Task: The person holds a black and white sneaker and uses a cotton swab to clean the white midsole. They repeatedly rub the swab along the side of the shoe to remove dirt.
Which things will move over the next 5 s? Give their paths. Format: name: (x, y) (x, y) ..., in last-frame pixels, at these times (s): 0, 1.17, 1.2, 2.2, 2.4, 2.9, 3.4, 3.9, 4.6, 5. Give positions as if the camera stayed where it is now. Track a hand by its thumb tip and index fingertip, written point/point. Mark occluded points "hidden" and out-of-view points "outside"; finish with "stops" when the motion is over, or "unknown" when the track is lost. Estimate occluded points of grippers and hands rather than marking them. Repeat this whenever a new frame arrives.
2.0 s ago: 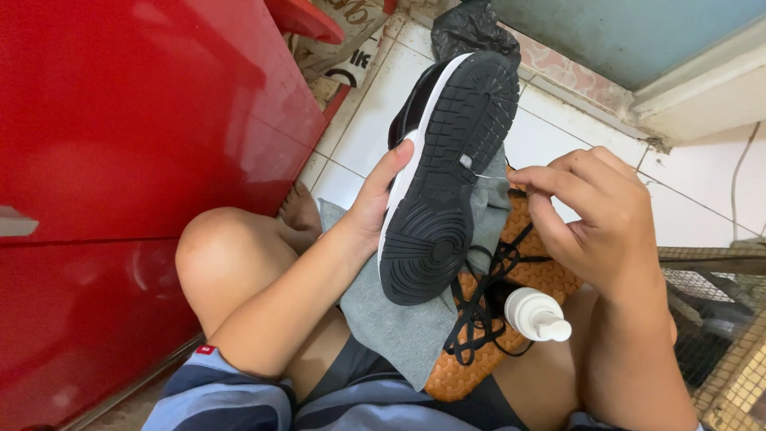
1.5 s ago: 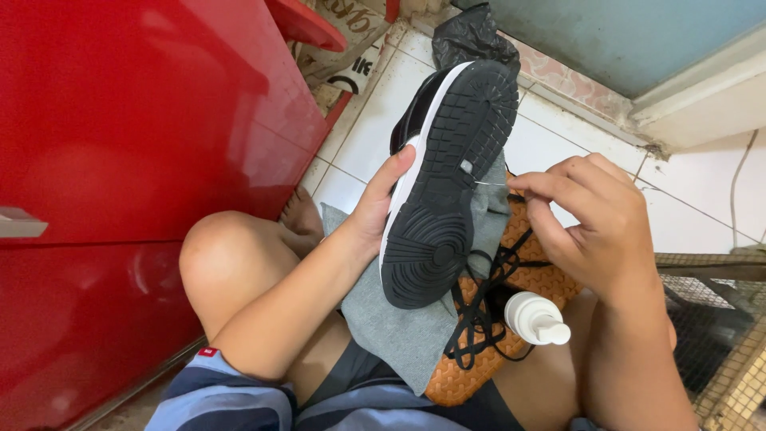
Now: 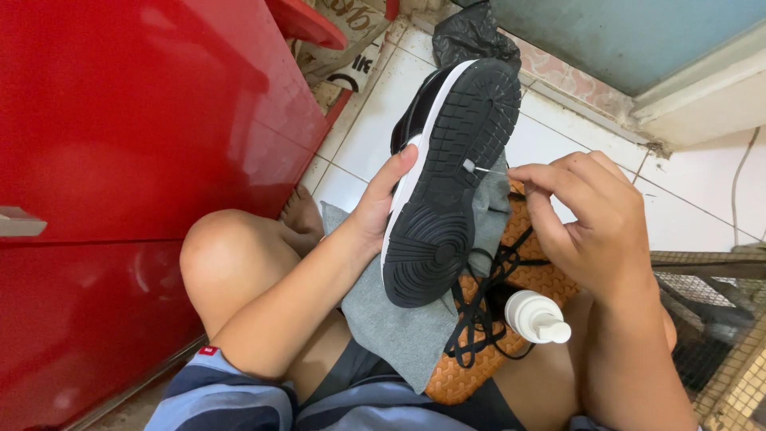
right hand: (540, 178)/(516, 178) (528, 178)/(508, 173) (529, 177)/(508, 171) (530, 177)/(511, 176) (523, 182)/(505, 177) (522, 180)/(504, 175) (521, 179)/(503, 176) (530, 177)/(511, 171) (533, 179)/(515, 176) (527, 181)/(512, 173)

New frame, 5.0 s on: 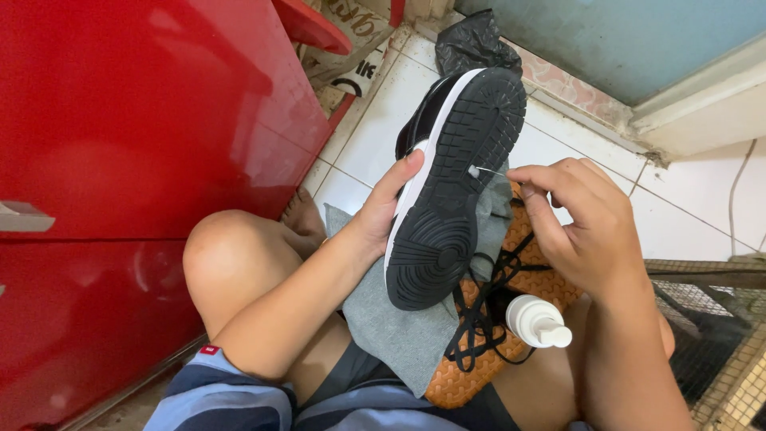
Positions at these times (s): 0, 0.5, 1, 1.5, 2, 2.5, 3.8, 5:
right hand: (529, 185)/(514, 177) (540, 180)/(518, 177) (530, 186)/(514, 181) (544, 191)/(519, 188) (545, 189)/(517, 187) (548, 190)/(520, 188) (553, 186)/(526, 187) (550, 188)/(520, 189)

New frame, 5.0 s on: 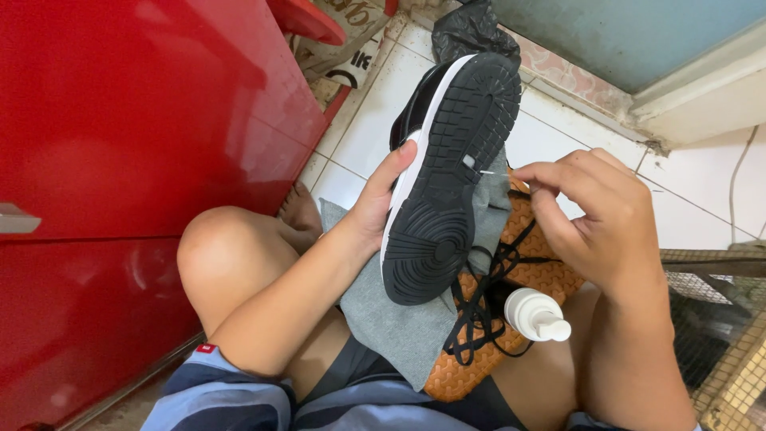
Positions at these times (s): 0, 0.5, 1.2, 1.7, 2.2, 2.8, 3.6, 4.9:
right hand: (548, 178)/(518, 180) (549, 178)/(518, 180) (534, 179)/(509, 175) (528, 179)/(505, 174) (542, 172)/(517, 173) (541, 176)/(515, 174) (540, 174)/(516, 174) (525, 179)/(505, 173)

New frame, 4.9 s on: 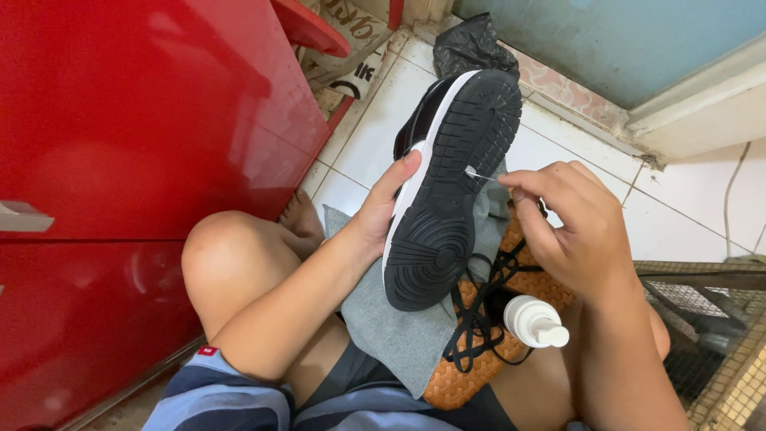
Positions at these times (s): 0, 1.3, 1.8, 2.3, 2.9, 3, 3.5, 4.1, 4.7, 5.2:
right hand: (523, 188)/(504, 183) (535, 186)/(513, 179) (540, 190)/(513, 188) (526, 190)/(506, 183) (527, 187)/(506, 182) (530, 183)/(512, 177) (532, 186)/(510, 181) (532, 184)/(511, 179) (525, 183)/(511, 179) (525, 184)/(511, 178)

